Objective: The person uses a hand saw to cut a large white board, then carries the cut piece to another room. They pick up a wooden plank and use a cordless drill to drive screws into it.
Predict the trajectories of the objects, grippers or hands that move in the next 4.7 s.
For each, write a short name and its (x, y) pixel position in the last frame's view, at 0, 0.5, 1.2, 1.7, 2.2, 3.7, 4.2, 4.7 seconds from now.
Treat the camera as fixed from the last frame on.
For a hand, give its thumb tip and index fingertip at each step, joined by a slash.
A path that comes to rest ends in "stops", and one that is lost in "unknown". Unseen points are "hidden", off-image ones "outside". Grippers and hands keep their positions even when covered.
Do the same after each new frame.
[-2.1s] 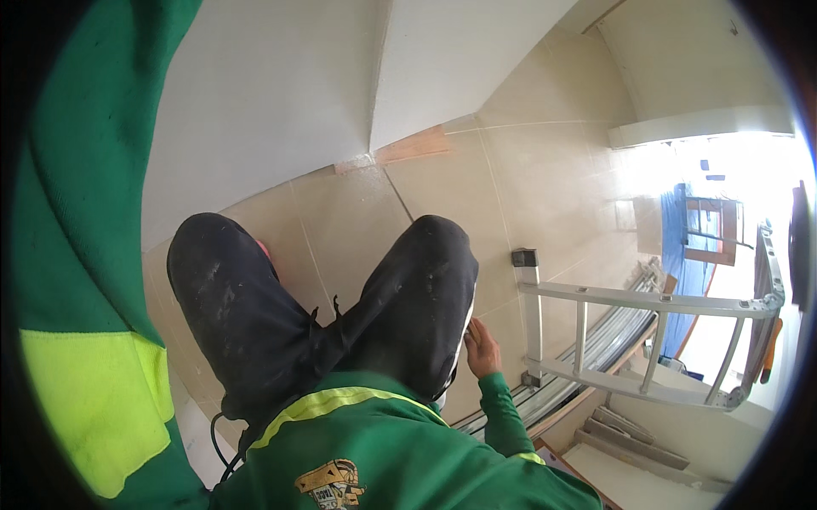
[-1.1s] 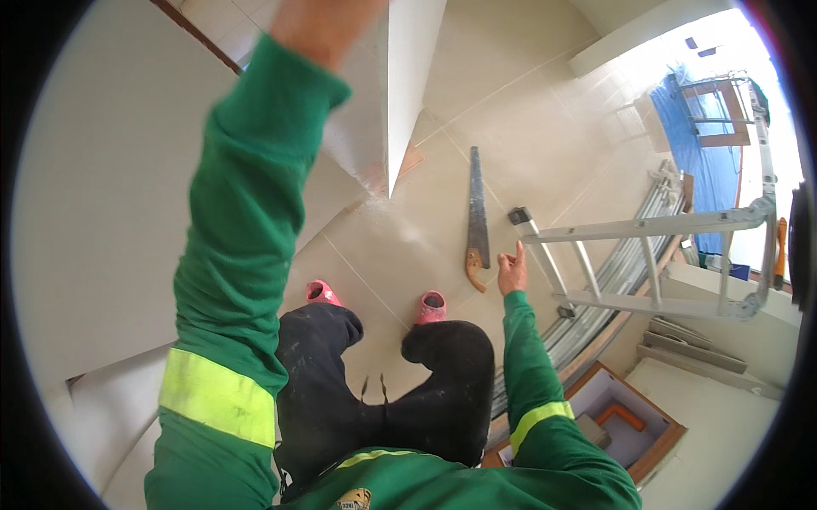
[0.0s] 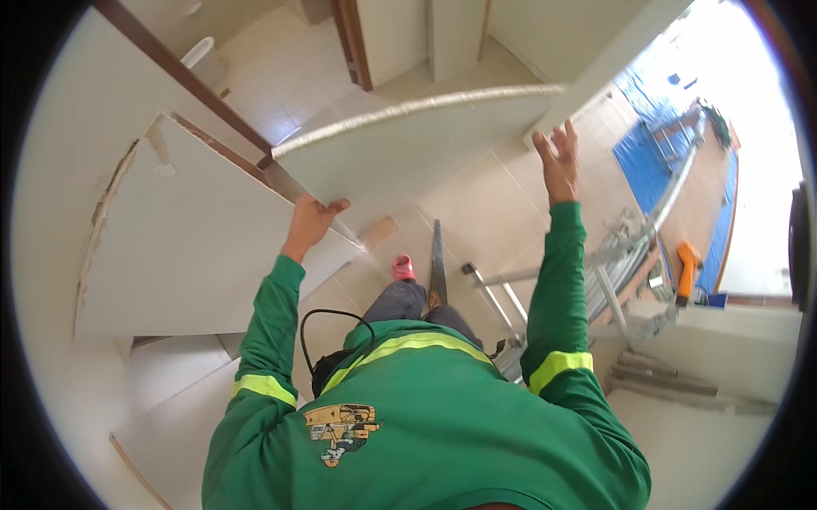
narrow white drywall piece: (408, 153) (403, 60) outside outside outside outside stops
large white drywall board with torn edge: (192, 242) (192, 242) (192, 242) (192, 242) (192, 242) (192, 242) (192, 242) (148, 231)
left hand: (345, 200)/(338, 191) (338, 145)/(320, 135) (424, 13)/(408, 18) outside outside (486, 174)/(486, 179) (316, 199)/(309, 211) (171, 204)/(161, 222)
right hand: (534, 131)/(566, 121) (495, 79)/(490, 75) outside outside outside (449, 28)/(452, 29) (247, 78)/(232, 87) (170, 162)/(152, 165)

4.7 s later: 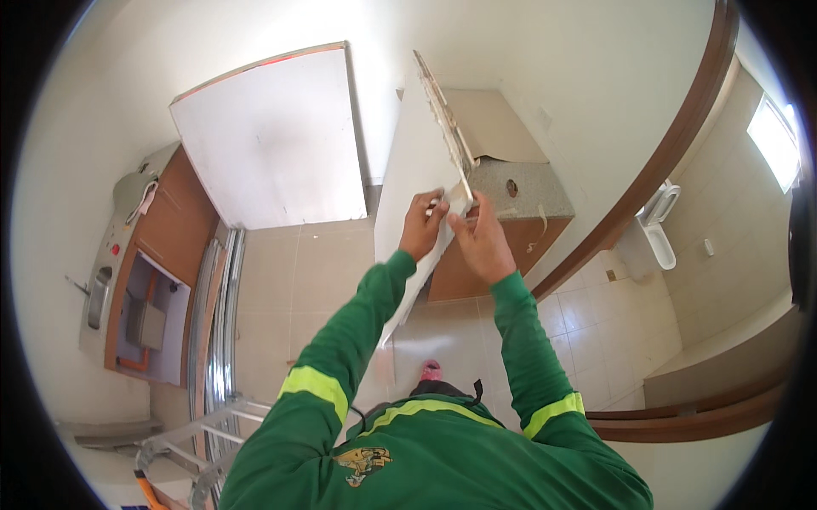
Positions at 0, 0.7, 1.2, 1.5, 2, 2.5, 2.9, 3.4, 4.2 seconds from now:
large white drywall board with torn edge: (415, 178) (428, 197) (431, 215) (424, 204) (434, 202) (436, 202) (428, 191) (433, 199) (429, 209)
left hand: (440, 206)/(434, 191) (402, 152)/(399, 144) (437, 106)/(437, 120) (401, 120)/(401, 119) (438, 117)/(439, 116) (417, 72)/(419, 68) (417, 77)/(419, 76) (417, 75)/(418, 71) (430, 133)/(442, 115)
right hand: (449, 217)/(471, 196) (475, 223)/(478, 221) (482, 222)/(482, 238) (470, 207)/(471, 223) (496, 240)/(497, 248) (501, 248)/(503, 257) (509, 252)/(509, 261) (505, 247)/(508, 257) (465, 218)/(486, 242)

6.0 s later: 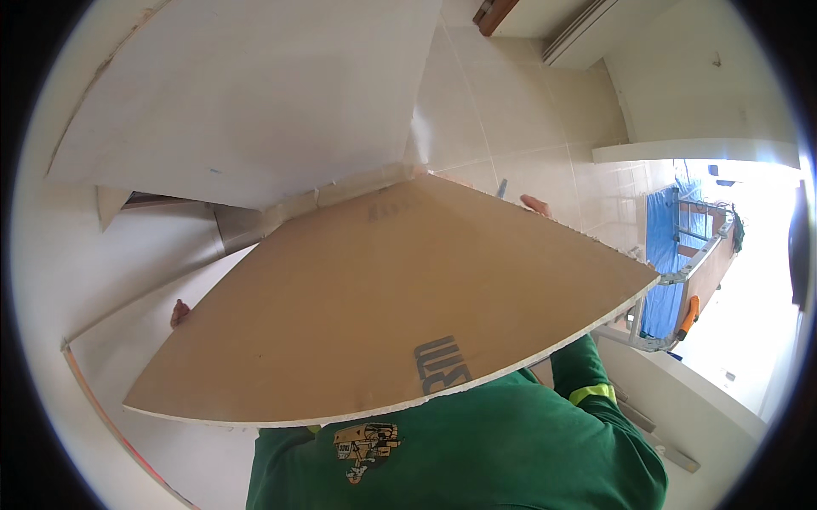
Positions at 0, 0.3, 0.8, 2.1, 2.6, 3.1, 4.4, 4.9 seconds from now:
large white drywall board with torn edge: (389, 306) (384, 250) (581, 214) (711, 309) (718, 295) (724, 273) (738, 264) (729, 247)
left hand: (155, 403)/(150, 382) (126, 339)/(130, 315) (165, 102)/(199, 80) (742, 185)/(729, 191) (727, 203)/(716, 209) (728, 205)/(720, 212) (746, 211)/(743, 219) (739, 207)/(736, 214)
right hand: (512, 223)/(515, 213) (522, 197)/(522, 183) (658, 296)/(651, 281) outside (635, 478)/(603, 489) (678, 396)/(650, 416) (712, 295)/(702, 308) (704, 281)/(701, 287)

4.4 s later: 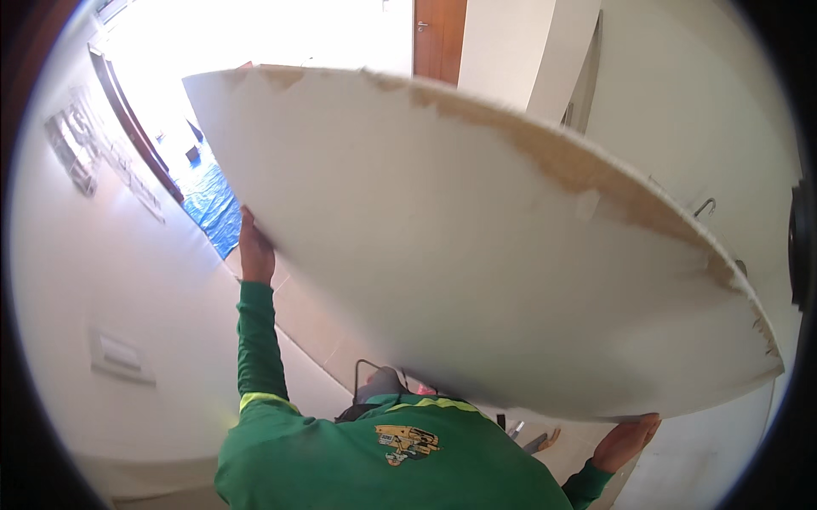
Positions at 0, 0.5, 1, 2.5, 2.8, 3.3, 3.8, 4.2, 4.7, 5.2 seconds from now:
large white drywall board with torn edge: (472, 255) (383, 233) (341, 291) (214, 175) (201, 169) (191, 168) (190, 147) (187, 137) (187, 127) (179, 131)
left hand: (243, 208)/(260, 192) (239, 200)/(252, 189) (202, 206)/(212, 201) (175, 161)/(180, 160) (174, 151)/(180, 152) (175, 148)/(181, 146) (179, 128)/(182, 129) (167, 121)/(173, 119) (165, 120)/(171, 117) (151, 123)/(154, 121)
right hand: (656, 417)/(658, 398) (623, 414)/(620, 397) (540, 344)/(534, 352) (286, 203)/(295, 210) (258, 188)/(265, 198) (248, 195)/(253, 199) (223, 180)/(228, 182) (228, 185)/(234, 184) (216, 155)/(221, 155) (209, 141)/(213, 142)

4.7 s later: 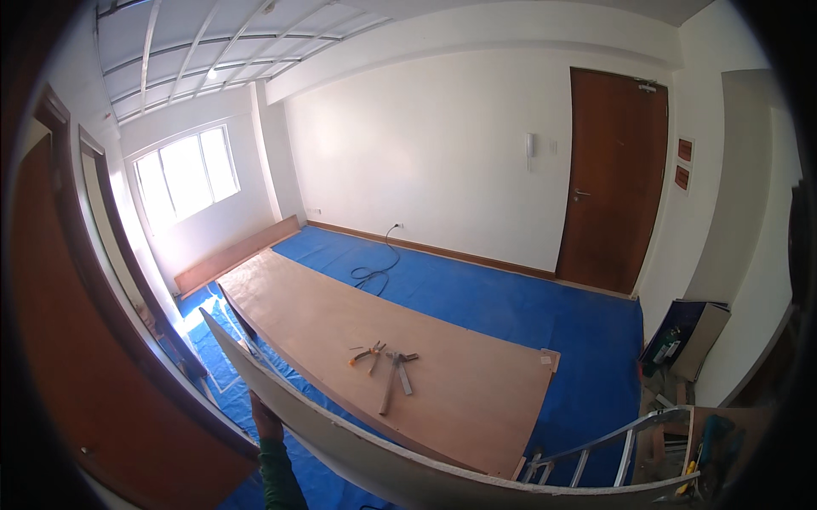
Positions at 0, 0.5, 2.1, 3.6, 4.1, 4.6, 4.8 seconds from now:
large white drywall board with torn edge: (383, 465) (347, 467) (319, 385) (305, 369) (293, 355) (279, 345) (271, 336)
left hand: (250, 395)/(261, 381) (197, 375)/(200, 362) (238, 325)/(228, 324) unknown
right hand: outside outside/(534, 505) (395, 430)/(406, 426) (406, 389)/(420, 377) (395, 358)/(424, 342) (330, 347)/(346, 330) (338, 344)/(351, 338)

